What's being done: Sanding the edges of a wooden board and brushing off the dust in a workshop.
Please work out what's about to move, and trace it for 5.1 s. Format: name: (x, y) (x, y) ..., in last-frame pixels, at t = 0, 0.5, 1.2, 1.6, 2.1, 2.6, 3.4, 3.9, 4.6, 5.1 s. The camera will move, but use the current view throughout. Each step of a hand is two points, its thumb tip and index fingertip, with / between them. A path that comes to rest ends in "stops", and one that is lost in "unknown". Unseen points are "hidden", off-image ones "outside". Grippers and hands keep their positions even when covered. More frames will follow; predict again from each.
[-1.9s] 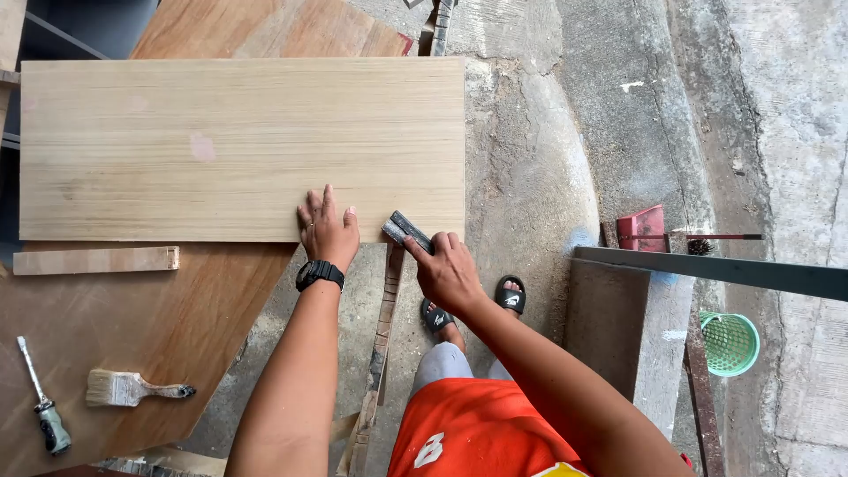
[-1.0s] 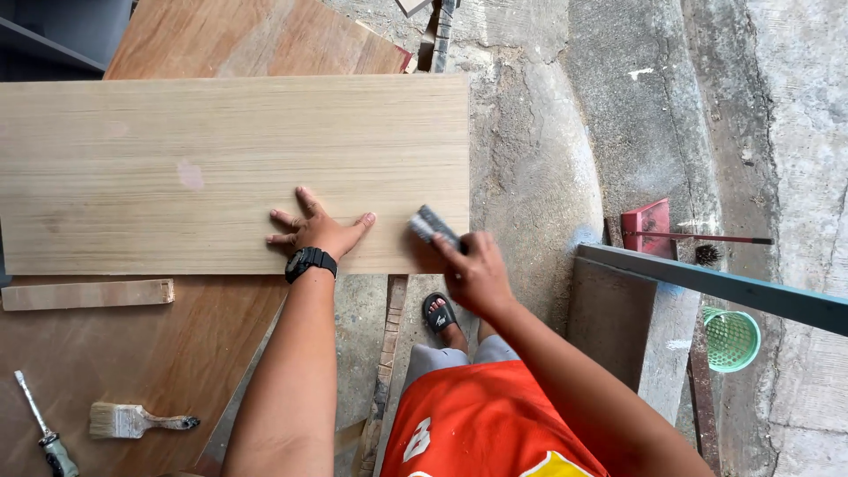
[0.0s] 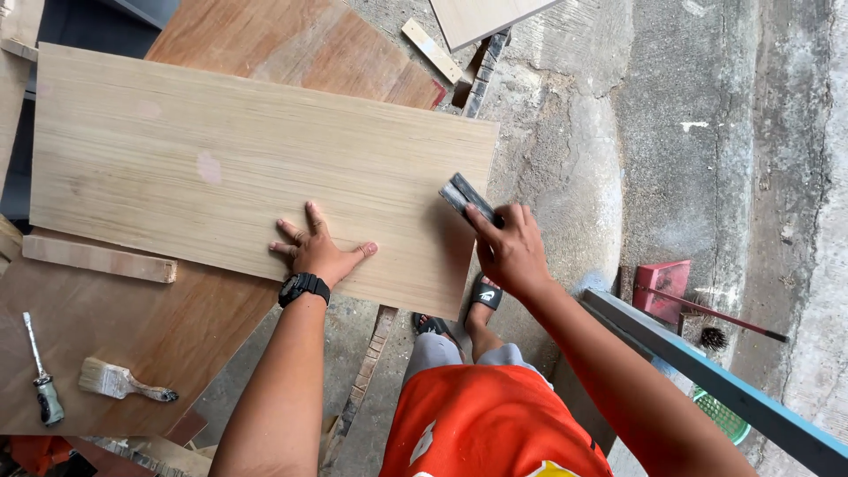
sanding block with dark sandpaper: (472, 203) (486, 215) (458, 161) (497, 190) (500, 172) (496, 161) (506, 108) (504, 137) (460, 90) (466, 100)
left hand: (373, 244)/(304, 205) (375, 243)/(305, 203) (374, 245)/(305, 203) (375, 241)/(305, 201) (400, 219)/(325, 197) (426, 209)/(335, 191) stops
right hand: (484, 234)/(468, 210) (499, 246)/(482, 221) (472, 190)/(455, 169) (516, 219)/(496, 196) (514, 201)/(497, 179) (513, 188)/(495, 168) (530, 135)/(508, 113) (528, 161)/(503, 143) (481, 114)/(461, 94) (486, 127)/(465, 106)

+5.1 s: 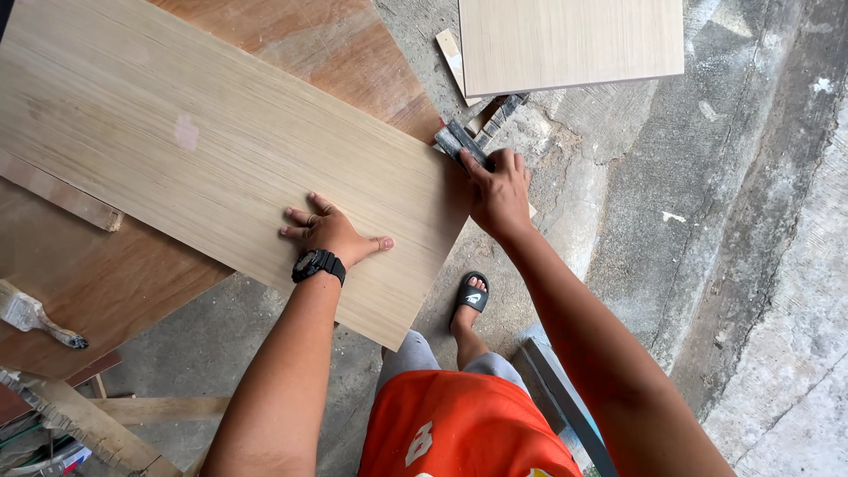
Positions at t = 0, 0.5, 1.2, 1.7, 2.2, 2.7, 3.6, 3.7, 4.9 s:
sanding block with dark sandpaper: (464, 148) (465, 148) (465, 237) (485, 213) (481, 200) (470, 195) (470, 179) (473, 143) (486, 165)
right hand: (475, 179)/(461, 153) (477, 179)/(464, 154) (478, 267)/(462, 241) (495, 244)/(482, 217) (488, 233)/(479, 205) (473, 228)/(465, 202) (471, 213)/(465, 187) (468, 177)/(467, 149) (495, 197)/(482, 172)

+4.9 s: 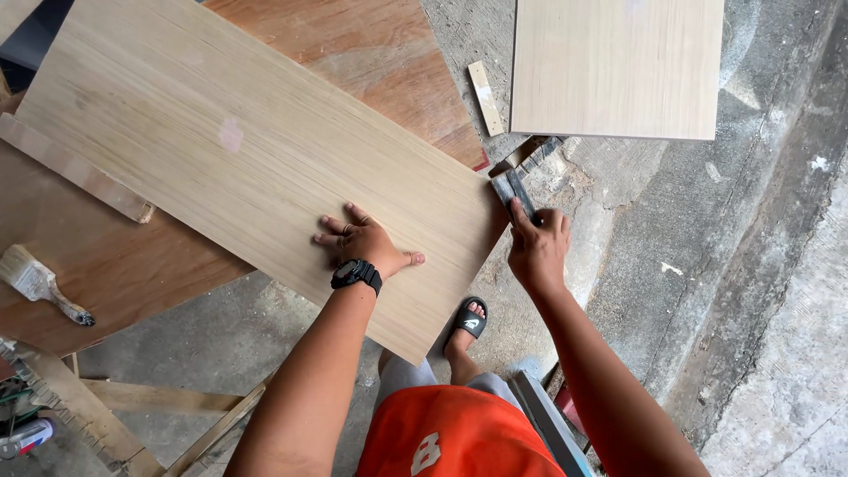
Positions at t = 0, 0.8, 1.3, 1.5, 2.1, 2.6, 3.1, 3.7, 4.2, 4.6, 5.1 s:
sanding block with dark sandpaper: (515, 197) (491, 238) (490, 252) (454, 198) (477, 211) (507, 211) (510, 223) (499, 185) (503, 165) (471, 207) (459, 207)
right hand: (519, 228)/(511, 203) (497, 270)/(487, 241) (502, 282)/(486, 257) (468, 226)/(452, 204) (492, 241)/(476, 216) (514, 243)/(506, 217) (513, 258)/(506, 229) (500, 217)/(494, 194) (499, 196)/(497, 171) (473, 244)/(467, 213) (461, 240)/(453, 212)

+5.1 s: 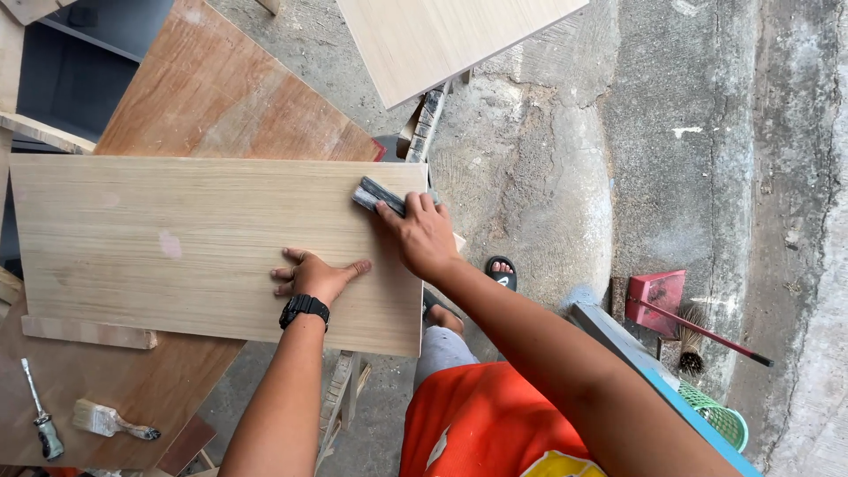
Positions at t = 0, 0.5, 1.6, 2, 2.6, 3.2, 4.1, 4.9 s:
sanding block with dark sandpaper: (383, 200) (362, 189) (412, 145) (428, 301) (427, 288) (426, 245) (427, 212) (428, 298)
left hand: (372, 260)/(281, 252) (373, 258)/(280, 253) (376, 265)/(283, 256) (373, 268)/(284, 257) (377, 280)/(281, 263) (376, 280)/(283, 265) (376, 268)/(285, 256) (375, 270)/(284, 258)
right hand: (401, 229)/(380, 208) (381, 216)/(359, 196) (413, 176)/(419, 145) (429, 297)/(437, 268) (433, 286)/(436, 263) (430, 244)/(434, 221) (430, 209)/(438, 183) (430, 296)/(436, 268)

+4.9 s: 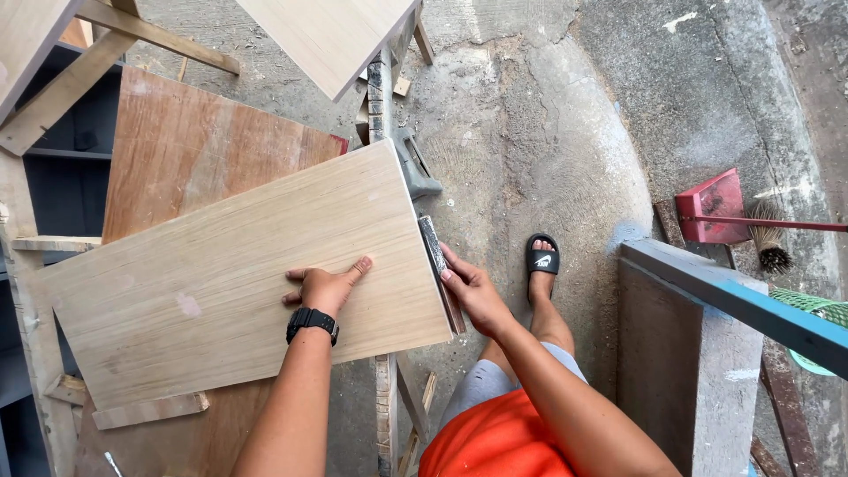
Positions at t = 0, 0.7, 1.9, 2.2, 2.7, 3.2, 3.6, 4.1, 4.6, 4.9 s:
sanding block with dark sandpaper: (441, 273) (426, 224) (436, 252) (432, 255) (444, 282) (450, 298) (455, 315) (461, 335) (462, 329) (461, 326)
left hand: (371, 260)/(283, 278) (375, 264)/(283, 282) (398, 295)/(311, 272) (402, 304)/(316, 273) stops
right hand: (442, 270)/(440, 240) (428, 220)/(426, 192) (439, 252)/(433, 228) (430, 254)/(426, 229) (448, 281)/(445, 255) (451, 297)/(449, 269) (457, 314)/(452, 286) (463, 331)/(455, 306) (464, 324)/(456, 298) (461, 323)/(456, 297)

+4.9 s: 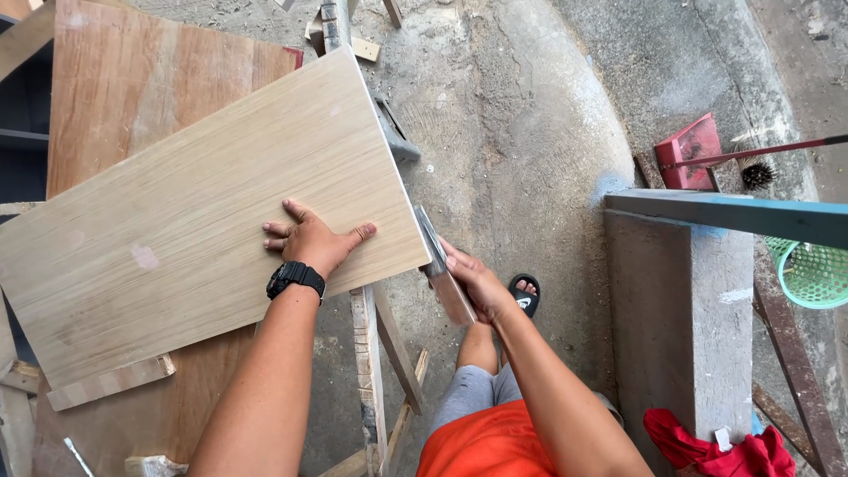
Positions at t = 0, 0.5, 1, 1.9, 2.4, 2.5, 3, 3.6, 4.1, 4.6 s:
sanding block with dark sandpaper: (444, 265) (444, 276) (441, 264) (398, 135) (377, 87) (385, 110) (390, 110) (416, 184) (418, 196) (430, 218)
right hand: (443, 260)/(436, 237) (446, 279)/(445, 245) (442, 270)/(440, 236) (398, 132)/(397, 102) (377, 84)/(373, 51) (387, 108)/(384, 73) (389, 106)/(387, 73) (417, 184)/(413, 148) (417, 192)/(416, 162) (428, 214)/(427, 185)

